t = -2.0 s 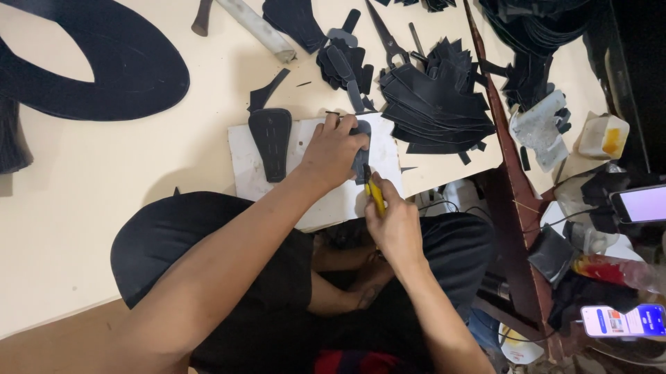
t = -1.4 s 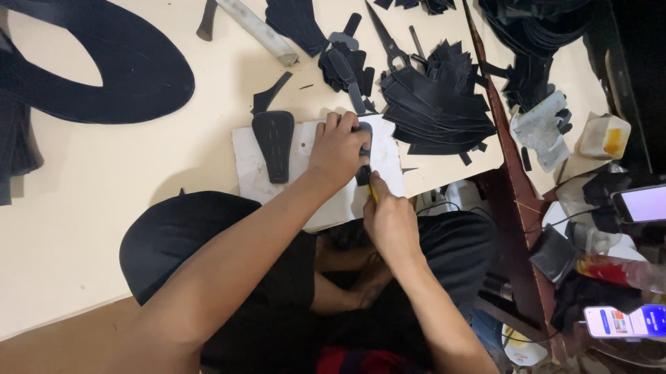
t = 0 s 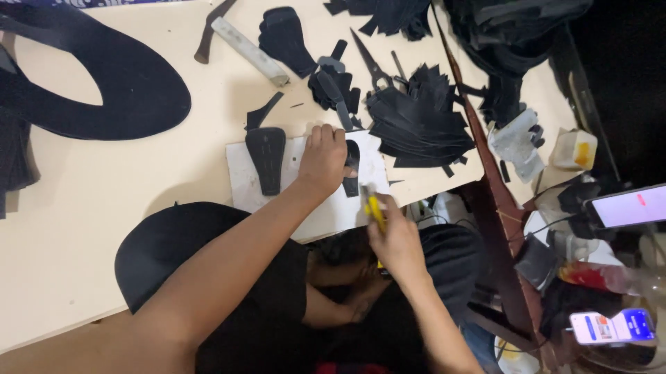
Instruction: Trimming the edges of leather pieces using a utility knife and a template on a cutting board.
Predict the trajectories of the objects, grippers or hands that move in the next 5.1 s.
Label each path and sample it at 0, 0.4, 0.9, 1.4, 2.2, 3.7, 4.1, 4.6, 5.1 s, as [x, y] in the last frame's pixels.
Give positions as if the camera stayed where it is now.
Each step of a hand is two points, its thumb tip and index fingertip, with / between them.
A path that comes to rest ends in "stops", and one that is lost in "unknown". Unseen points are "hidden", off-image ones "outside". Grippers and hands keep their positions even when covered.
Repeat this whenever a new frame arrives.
yellow utility knife: [376, 213] [404, 207] [410, 194] [398, 194] [382, 219] [385, 211] [381, 203] [369, 201] [366, 197]
black tapered leather piece: [352, 165] [371, 161] [393, 142] [382, 147] [288, 47] stops
black tapered leather piece: [266, 158] [266, 158] [266, 158] [266, 158] [274, 159] [362, 181] [360, 179] [351, 175] [350, 176]
left hand: [351, 170]/[339, 136] [384, 182]/[370, 133] [385, 168]/[378, 175] [382, 172]/[376, 164] [267, 148]/[266, 115] [349, 165]/[356, 153] [349, 186]/[361, 157] [337, 179]/[349, 150] [338, 181]/[353, 153]
right hand: [373, 224]/[376, 194] [385, 188]/[385, 179] [392, 176]/[393, 168] [377, 174]/[383, 174] [380, 205]/[373, 194] [378, 209]/[380, 184] [372, 203]/[376, 177] [360, 198]/[365, 174] [362, 197]/[359, 177]

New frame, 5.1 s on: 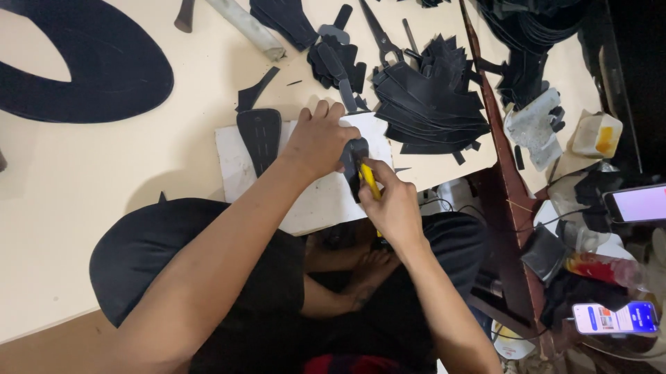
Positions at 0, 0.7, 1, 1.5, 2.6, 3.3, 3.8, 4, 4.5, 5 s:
left hand: [341, 167]/[357, 135] [340, 166]/[356, 137] [341, 167]/[355, 136] [350, 147]/[353, 136] [348, 145]/[352, 137] [343, 162]/[353, 138] [343, 161]/[353, 139] [343, 161]/[353, 138] [353, 146]/[351, 137] [352, 146]/[351, 136]

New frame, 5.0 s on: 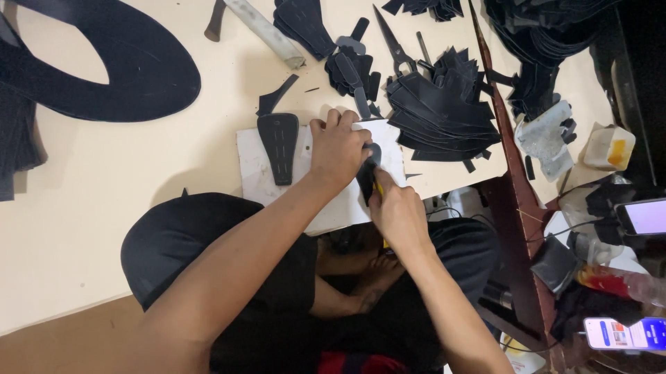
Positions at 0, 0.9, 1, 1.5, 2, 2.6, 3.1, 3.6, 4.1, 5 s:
left hand: [366, 151]/[365, 142] [368, 143]/[373, 125] [365, 156]/[376, 133] [358, 165]/[368, 148] [358, 165]/[367, 147] [357, 166]/[367, 148] [357, 166]/[367, 148] [367, 157]/[365, 147] [365, 157]/[365, 147] [361, 171]/[368, 147]

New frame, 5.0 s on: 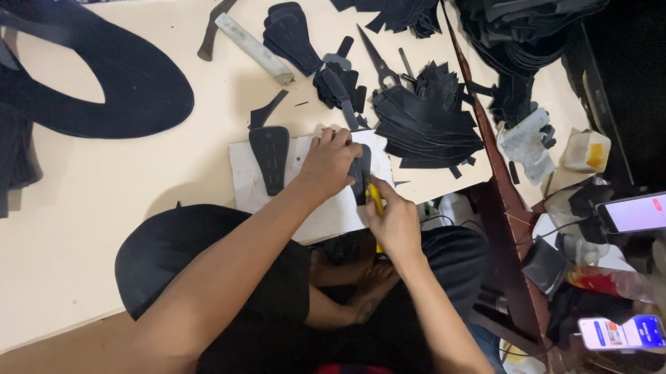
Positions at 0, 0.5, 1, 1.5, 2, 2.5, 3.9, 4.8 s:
yellow utility knife: [377, 203] [375, 199] [372, 196] [371, 200] [371, 204] [387, 215] [370, 198] [371, 212]
left hand: [351, 179]/[358, 156] [350, 177]/[357, 155] [358, 166]/[354, 154] [359, 164]/[353, 155] [361, 164]/[354, 149] [363, 150]/[367, 127] [357, 168]/[361, 155] [357, 167]/[360, 155]
right hand: [373, 201]/[370, 178] [372, 203]/[369, 181] [369, 200]/[367, 181] [370, 209]/[370, 187] [371, 213]/[370, 192] [379, 208]/[383, 183] [366, 204]/[363, 183] [368, 216]/[366, 194]

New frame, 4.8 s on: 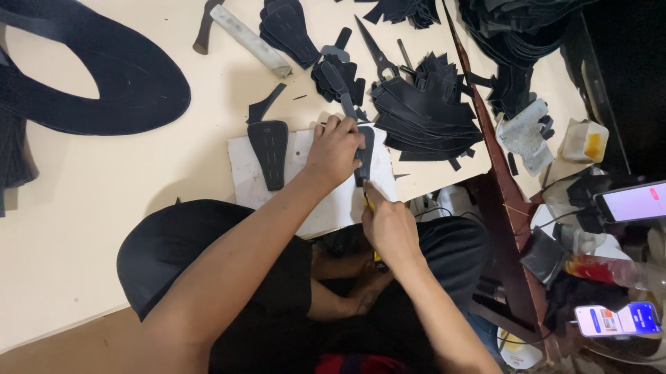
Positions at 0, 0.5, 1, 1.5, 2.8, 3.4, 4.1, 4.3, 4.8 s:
yellow utility knife: [371, 206] [379, 202] [376, 200] [375, 199] [378, 206] [416, 182] [409, 190] [397, 190] [396, 205]
black tapered leather piece: [363, 154] [362, 154] [363, 154] [363, 153] [364, 154] [389, 126] [384, 138] [362, 135] [290, 30]
left hand: [357, 161]/[360, 149] [354, 177]/[361, 150] [354, 176]/[361, 151] [354, 176]/[361, 151] [365, 161]/[357, 123] [395, 152]/[377, 132] [389, 172]/[385, 163] [366, 153]/[360, 143] [268, 97]/[261, 93]
right hand: [368, 210]/[367, 188] [372, 203]/[372, 178] [373, 199]/[371, 173] [372, 200]/[372, 175] [373, 211]/[372, 186] [394, 167]/[406, 150] [388, 169]/[395, 165] [377, 168]/[382, 163] [386, 186]/[388, 174]

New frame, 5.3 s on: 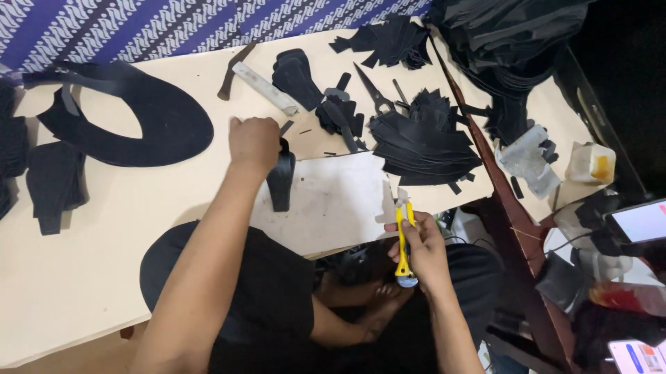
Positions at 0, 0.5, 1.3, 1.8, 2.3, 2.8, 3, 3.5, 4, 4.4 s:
yellow utility knife: [405, 241] [388, 229] [358, 210] [357, 210] [352, 209] [354, 215] [355, 217] [363, 223] [363, 212] [363, 211]
black tapered leather piece: [281, 177] [353, 197] [349, 196] stops
left hand: [268, 143]/[268, 139] [350, 192]/[360, 166] [339, 192]/[355, 177] [342, 186]/[355, 177] [347, 183]/[353, 180] [347, 182]/[354, 179] [347, 182]/[354, 179] [343, 190]/[354, 178] stops
right hand: [406, 222]/[404, 215] [382, 224]/[390, 203] [355, 217]/[352, 199] [354, 216]/[352, 196] [354, 216]/[352, 195] [356, 225]/[355, 201] [357, 227]/[355, 202] [359, 224]/[356, 202] [362, 217]/[359, 194] [361, 217]/[360, 195]

